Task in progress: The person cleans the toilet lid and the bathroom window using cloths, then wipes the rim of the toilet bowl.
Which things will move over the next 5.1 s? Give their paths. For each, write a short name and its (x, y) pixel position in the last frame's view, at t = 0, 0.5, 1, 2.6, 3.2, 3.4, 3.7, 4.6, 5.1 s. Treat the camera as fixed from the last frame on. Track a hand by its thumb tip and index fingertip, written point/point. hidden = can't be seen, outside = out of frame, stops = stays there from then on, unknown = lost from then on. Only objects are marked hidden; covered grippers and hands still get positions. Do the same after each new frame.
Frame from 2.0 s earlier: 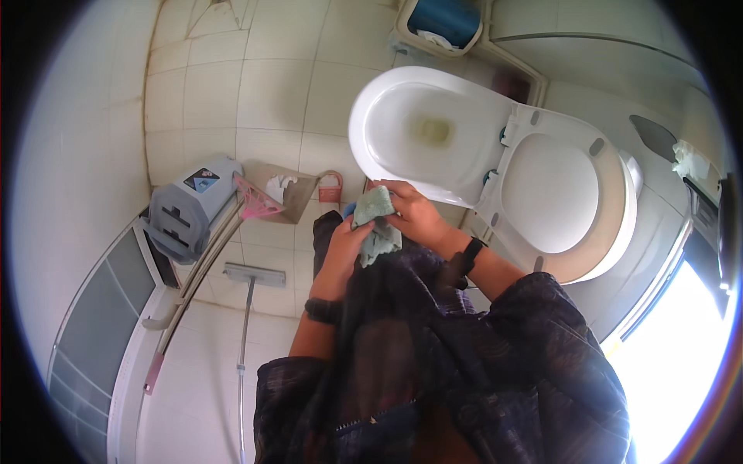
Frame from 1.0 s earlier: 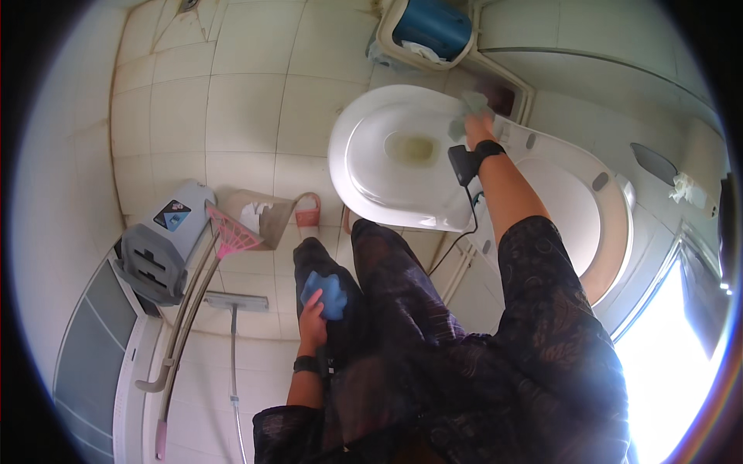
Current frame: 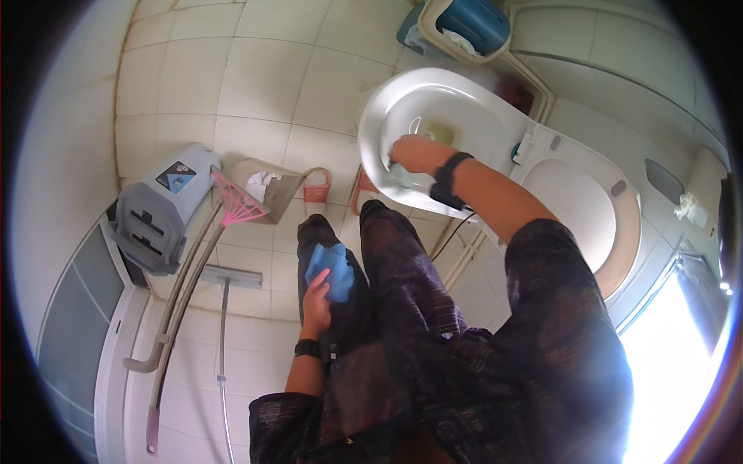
green cloth: (404, 174) (422, 49) (364, 134) (488, 97) (498, 143) (495, 160) (469, 187) (494, 157) (415, 146)
blue cloth: (331, 270) (331, 270) (330, 271) (333, 270) (330, 269) (327, 268) (320, 269) (306, 266) (302, 264)
left hand: (326, 285)/(327, 271) (326, 287)/(326, 272) (325, 286)/(326, 272) (326, 285)/(329, 271) (321, 284)/(326, 271) (317, 283)/(322, 270) (312, 285)/(315, 271) (298, 278)/(302, 261) (292, 276)/(297, 258)
right hand: (406, 156)/(399, 159) (440, 73)/(431, 60) (375, 162)/(360, 156) (492, 103)/(481, 91) (495, 156)/(498, 150) (491, 176)/(494, 173) (467, 203)/(473, 194) (506, 168)/(505, 152) (436, 165)/(440, 148)

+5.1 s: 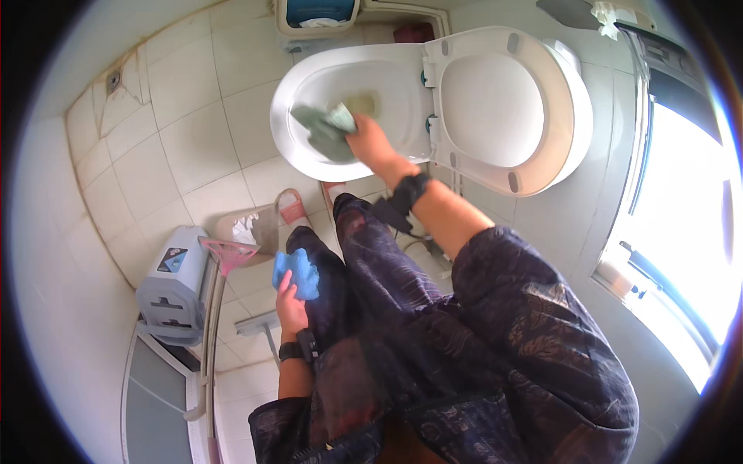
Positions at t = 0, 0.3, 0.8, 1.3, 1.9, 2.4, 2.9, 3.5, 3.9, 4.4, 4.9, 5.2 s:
green cloth: (326, 129) (418, 151) (328, 172) (454, 150) (497, 175) (490, 184) (553, 119) (537, 66) (511, 50) (463, 57) (442, 57) (435, 98)
blue cloth: (297, 273) (287, 263) (281, 263) (300, 263) (315, 266) (326, 259) (336, 252) (329, 254) (322, 257) (322, 260) stops
left hand: (293, 286)/(291, 270) (281, 279)/(272, 257) (276, 279)/(257, 253) (294, 277)/(274, 252) (310, 280)/(288, 255) (324, 274)/(296, 247) (335, 269)/(306, 245) (327, 270)/(302, 247) (320, 272)/(298, 250) (320, 275)/(303, 255) (320, 278)/(305, 260) (320, 280)/(305, 263)
right hand: (351, 133)/(348, 117) (407, 169)/(413, 157) (351, 184)/(344, 164) (452, 172)/(453, 169) (501, 188)/(501, 183) (505, 188)/(504, 183) (566, 121)/(565, 122) (543, 83)/(540, 73) (520, 64)/(515, 56) (470, 60)/(466, 55) (437, 77)/(437, 75) (436, 116)/(436, 115)

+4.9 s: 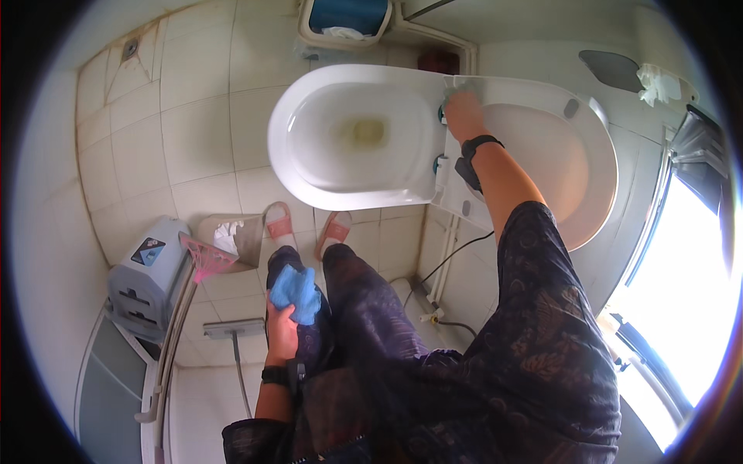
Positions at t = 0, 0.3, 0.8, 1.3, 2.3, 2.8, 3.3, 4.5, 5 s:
green cloth: (462, 93) (446, 136) (456, 185) (450, 249) (474, 274) (386, 275) (354, 239) (468, 213) (455, 190)
blue cloth: (296, 292) (298, 295) (299, 294) (306, 290) (414, 283) (354, 311) (302, 320) (307, 270) (300, 290)
white toilet seat: (531, 160) (531, 160) (531, 160) (531, 160) (506, 156) (399, 142) (359, 131) stops
white toilet lid: (535, 157) (535, 157) (535, 157) (535, 157) (550, 178) (518, 160) (453, 141) (533, 164) (530, 166)
left hand: (291, 308)/(279, 285) (291, 309)/(279, 288) (294, 312)/(283, 288) (302, 307)/(295, 278) (415, 255)/(413, 241) (345, 285)/(351, 270) (281, 299)/(292, 285) (297, 246)/(293, 230) (290, 286)/(300, 275)
right hand: (453, 114)/(453, 112) (443, 155)/(444, 154) (439, 201)/(442, 199) (461, 244)/(460, 232) (477, 276)/(501, 246) (387, 278)/(388, 244) (351, 232)/(343, 202) (494, 209)/(485, 194) (464, 194)/(466, 182)

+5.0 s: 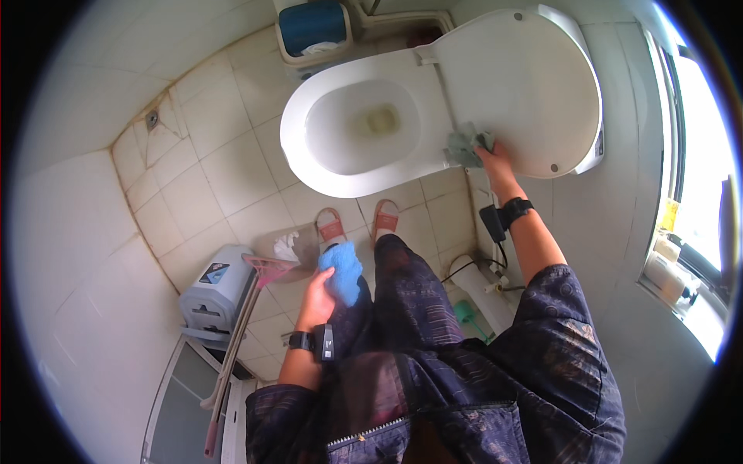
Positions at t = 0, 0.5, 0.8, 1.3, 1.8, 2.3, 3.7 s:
green cloth: (467, 146) (436, 140) (402, 169) (317, 171) (306, 96) (410, 64) (553, 176)
blue cloth: (341, 271) (345, 294) (345, 296) (337, 301) (336, 301) (339, 299) (347, 272)
left hand: (330, 268)/(340, 259) (335, 290)/(345, 282) (333, 292)/(343, 283) (325, 299)/(333, 291) (324, 301)/(332, 292) (324, 299)/(335, 292) (333, 276)/(339, 258)
right hand: (476, 146)/(475, 135) (435, 167)/(424, 147) (406, 194)/(396, 174) (328, 198)/(311, 188) (321, 115)/(301, 103) (422, 87)/(408, 69) (561, 178)/(566, 170)

